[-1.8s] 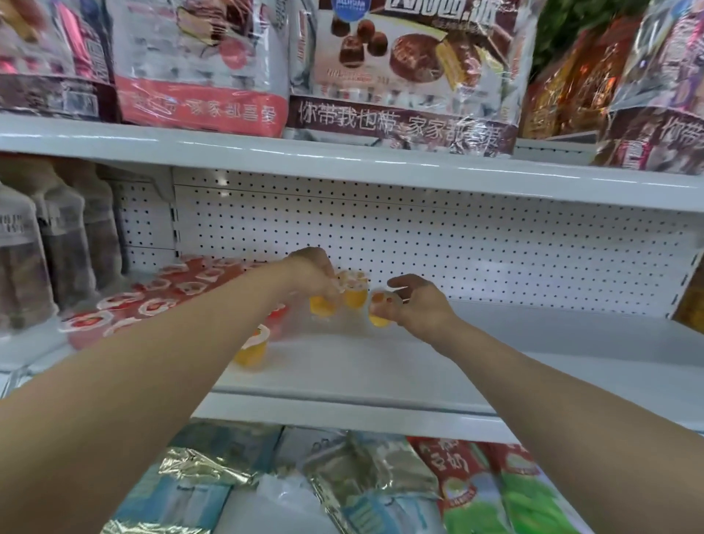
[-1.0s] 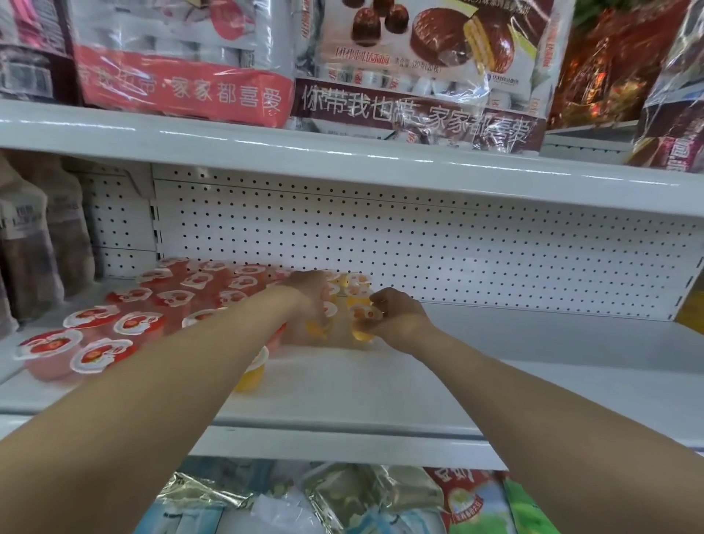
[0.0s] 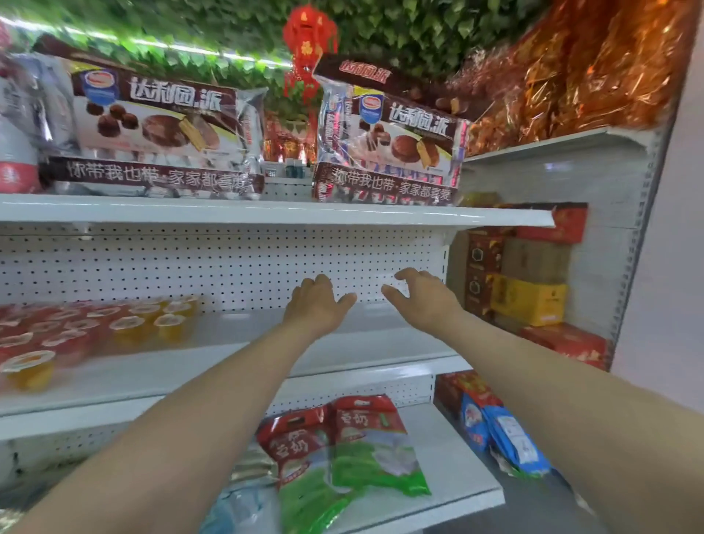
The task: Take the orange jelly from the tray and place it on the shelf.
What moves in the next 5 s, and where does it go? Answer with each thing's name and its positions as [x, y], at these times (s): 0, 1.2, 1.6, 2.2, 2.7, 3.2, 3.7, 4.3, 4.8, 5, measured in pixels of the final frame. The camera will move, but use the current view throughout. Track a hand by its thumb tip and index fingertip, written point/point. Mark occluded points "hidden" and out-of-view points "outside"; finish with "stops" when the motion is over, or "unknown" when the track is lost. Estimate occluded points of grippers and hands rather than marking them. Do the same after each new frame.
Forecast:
left hand: [355, 292]/[328, 287] outside outside outside outside outside outside outside outside outside
right hand: [385, 285]/[398, 273] outside outside outside outside outside outside outside outside outside

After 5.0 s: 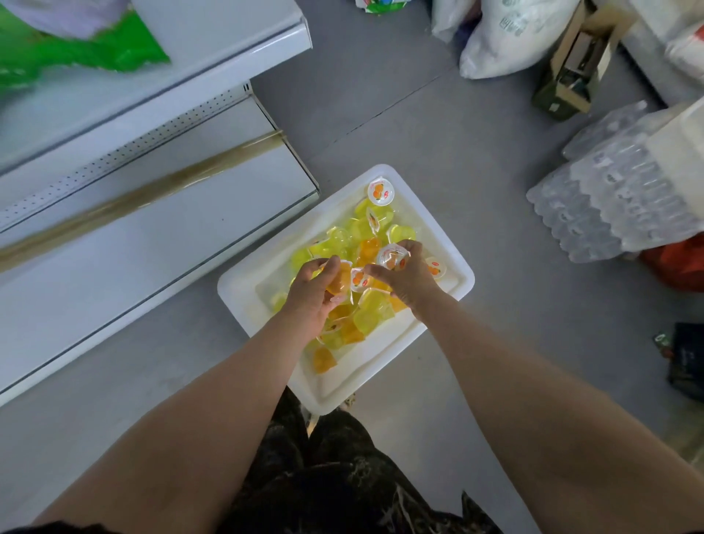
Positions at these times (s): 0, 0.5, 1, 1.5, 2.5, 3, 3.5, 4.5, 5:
orange jelly cup: [338, 277] [331, 247] hidden hidden hidden hidden hidden hidden hidden
orange jelly cup: [392, 260] [395, 218] hidden hidden hidden hidden hidden hidden hidden
left hand: [337, 258]/[332, 261] [348, 229]/[328, 216] unknown
right hand: [366, 269]/[393, 249] [373, 239]/[390, 210] unknown

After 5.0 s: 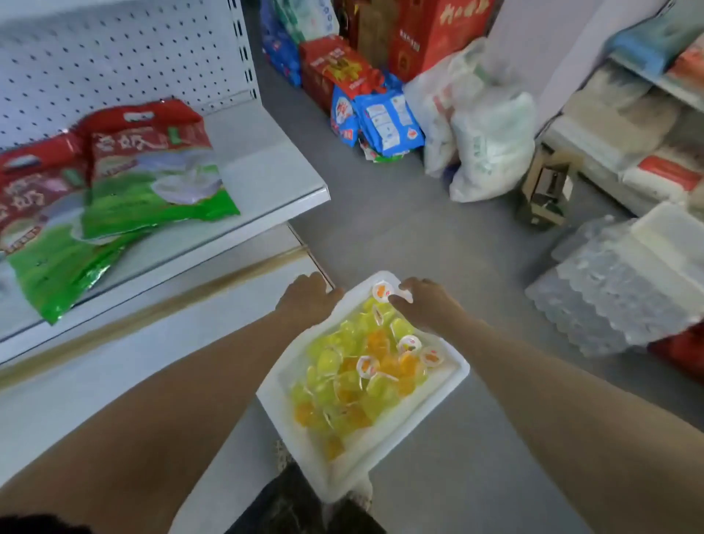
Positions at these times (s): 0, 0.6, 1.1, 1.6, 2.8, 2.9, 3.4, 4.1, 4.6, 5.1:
orange jelly cup: [305, 414] [305, 414] [305, 414] [305, 414] [322, 437] [323, 440] [342, 442] [288, 312] hidden hidden
orange jelly cup: [408, 364] [408, 364] [386, 368] [384, 371] [387, 376] [387, 376] [392, 379] [361, 273] hidden hidden
left hand: [340, 286]/[320, 288] [325, 399]/[312, 400] [329, 398]/[316, 397] [326, 409]/[316, 405] [329, 450]/[313, 429] [334, 454]/[315, 435] [356, 440]/[342, 440] [294, 317]/[283, 309] unknown
right hand: [391, 297]/[403, 286] [374, 374]/[383, 351] [375, 381]/[383, 359] [373, 387]/[384, 359] [366, 381]/[383, 367] [367, 381]/[384, 368] [374, 387]/[394, 375] [343, 295]/[365, 265] unknown

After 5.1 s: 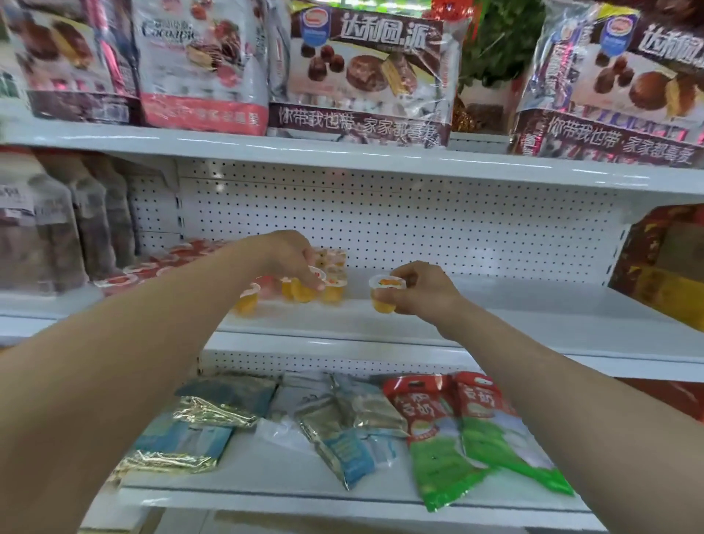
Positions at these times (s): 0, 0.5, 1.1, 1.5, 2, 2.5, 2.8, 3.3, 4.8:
orange jelly cup: [306, 286] [276, 297] stops
orange jelly cup: [386, 293] [323, 306] stops
left hand: [325, 290]/[311, 269] [292, 299]/[282, 275] [293, 300]/[279, 281] [324, 289]/[302, 262] [569, 285]/[522, 262] outside outside outside outside
right hand: [374, 296]/[392, 280] [309, 306]/[331, 284] [301, 302]/[328, 281] [363, 295]/[386, 266] [622, 302]/[629, 280] outside outside outside outside

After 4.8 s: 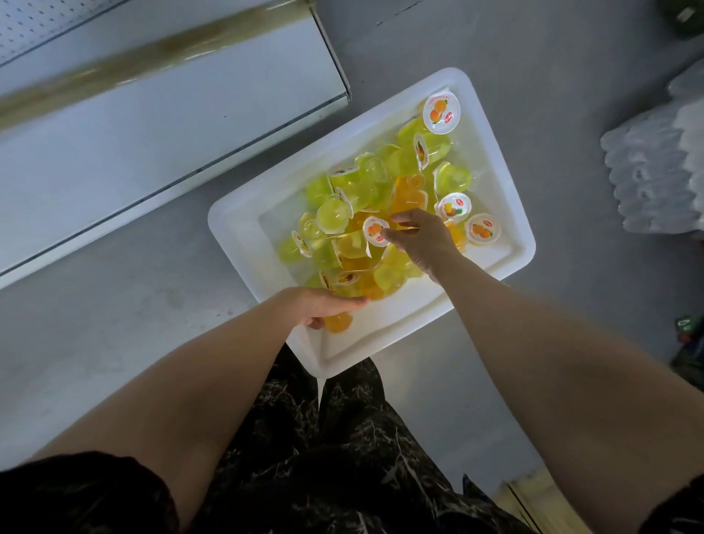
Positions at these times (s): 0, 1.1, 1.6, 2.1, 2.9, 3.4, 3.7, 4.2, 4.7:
orange jelly cup: [338, 322] [347, 327] [359, 295] [393, 230] hidden hidden hidden hidden hidden
orange jelly cup: [377, 231] [376, 226] [410, 221] [556, 150] hidden hidden hidden hidden hidden
left hand: [379, 299]/[347, 304] [363, 326]/[346, 313] [372, 303]/[366, 282] [425, 227]/[371, 198] unknown
right hand: [378, 233]/[389, 221] [359, 236]/[383, 217] [393, 236]/[413, 220] [487, 164]/[530, 89] unknown

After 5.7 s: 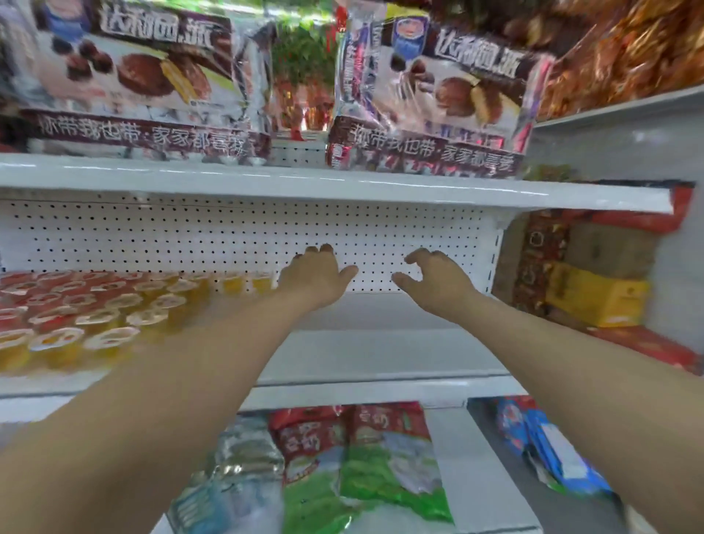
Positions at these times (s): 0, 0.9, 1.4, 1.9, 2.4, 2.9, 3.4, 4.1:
left hand: [354, 264]/[326, 258] outside outside outside outside outside outside outside
right hand: [393, 271]/[408, 258] outside outside outside outside outside outside outside

